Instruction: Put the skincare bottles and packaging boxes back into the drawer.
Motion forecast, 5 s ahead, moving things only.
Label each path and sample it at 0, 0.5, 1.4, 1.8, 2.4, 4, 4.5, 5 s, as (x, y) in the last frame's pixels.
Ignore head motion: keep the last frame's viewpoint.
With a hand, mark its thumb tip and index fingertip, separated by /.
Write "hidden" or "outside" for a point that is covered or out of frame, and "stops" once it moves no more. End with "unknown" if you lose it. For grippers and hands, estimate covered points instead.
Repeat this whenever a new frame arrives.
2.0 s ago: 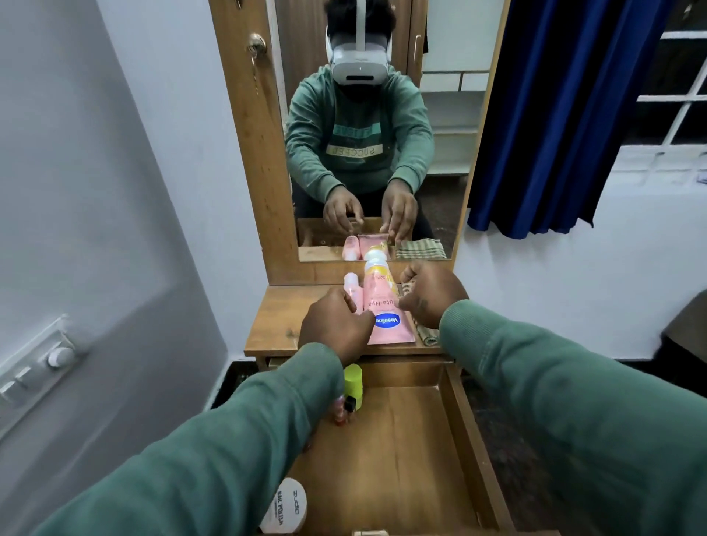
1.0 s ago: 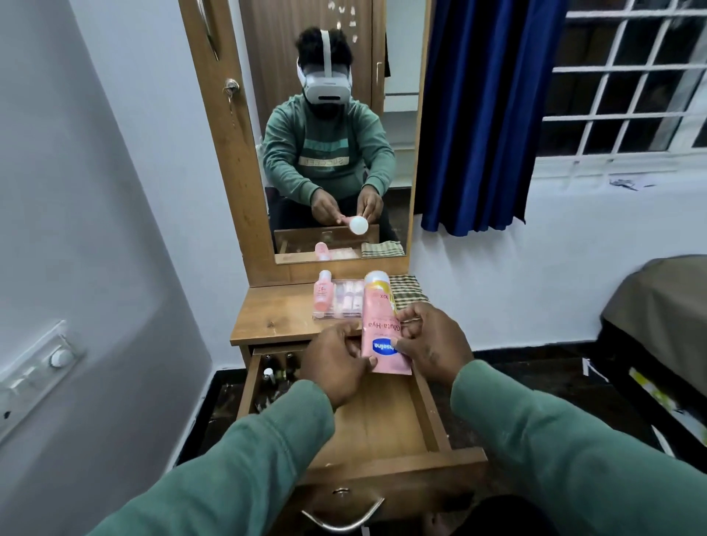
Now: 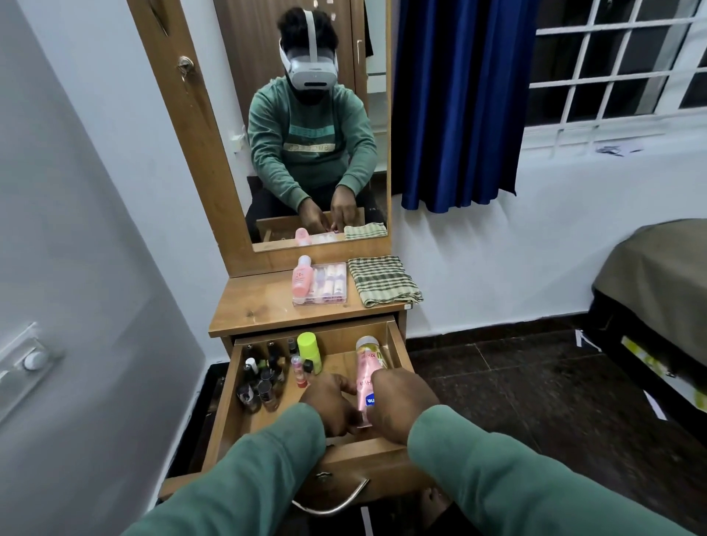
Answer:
pink Vaseline lotion tube: (371, 378) (379, 360) (361, 371) stops
small pink bottle with white cap: (302, 279) (302, 279) (302, 279) (302, 279) (312, 277) (347, 364) (344, 361) (338, 377)
left hand: (356, 418)/(359, 394) (359, 414)/(369, 401) (324, 329)/(332, 335) (284, 280)/(284, 281) (306, 289)/(303, 279) (342, 386)/(355, 380) (338, 374)/(348, 369) (293, 293)/(299, 285)
right hand: (367, 407)/(377, 383) (371, 410)/(371, 380) (346, 330)/(347, 326) (306, 276)/(312, 271) (314, 290)/(317, 274) (353, 380)/(352, 381) (351, 375)/(346, 367) (350, 288)/(347, 275)

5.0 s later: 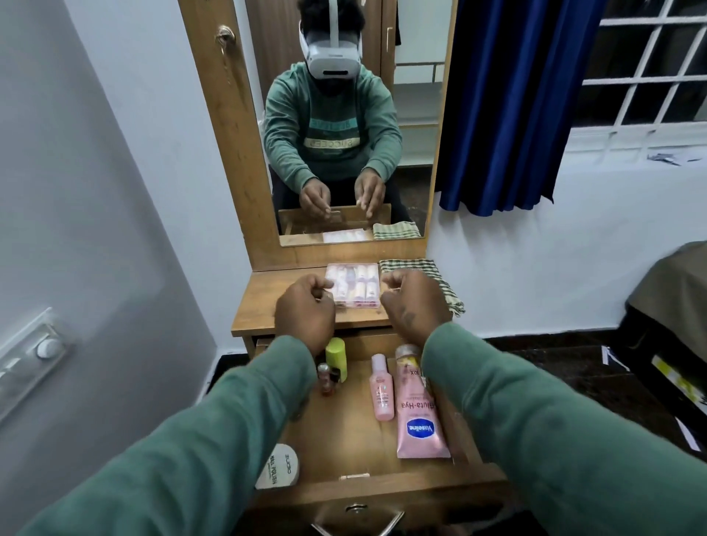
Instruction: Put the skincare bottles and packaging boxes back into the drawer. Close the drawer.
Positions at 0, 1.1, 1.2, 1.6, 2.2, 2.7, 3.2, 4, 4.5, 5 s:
clear plastic box with pink contents: (352, 285) (345, 300) (345, 311) (343, 379) (345, 427) (344, 434) (346, 435) (342, 443) stops
wooden drawer with metal handle: (353, 425) (353, 425) (353, 425) (353, 425) (353, 425) (353, 425) (353, 425) (354, 456) (353, 448) (353, 431)
left hand: (326, 296)/(333, 287) (313, 310)/(307, 291) (310, 321)/(309, 305) (305, 399)/(307, 383) (333, 451)/(326, 438) (335, 454)/(328, 443) (326, 431)/(323, 419) outside/(373, 535) outside/(364, 529) outside/(356, 521)
right hand: (388, 294)/(384, 279) (378, 308)/(379, 283) (375, 320)/(380, 293) (376, 395)/(378, 372) (372, 434)/(378, 400) (362, 443)/(362, 414) (369, 437)/(363, 420) outside/(358, 523) outside (376, 523)/(368, 522)

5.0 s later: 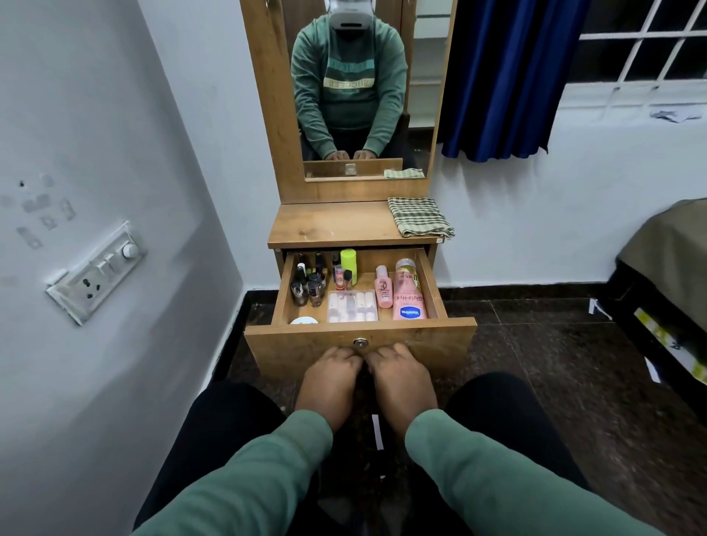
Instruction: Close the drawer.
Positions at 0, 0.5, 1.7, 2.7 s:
wooden drawer with metal handle: (360, 315) (359, 298) (358, 271) (357, 264)
left hand: (354, 372)/(361, 366) (352, 343)/(360, 339) (352, 287)/(356, 287) (349, 283)/(353, 275)
right hand: (374, 363)/(369, 367) (374, 339)/(368, 339) (368, 282)/(365, 286) (367, 270)/(364, 273)

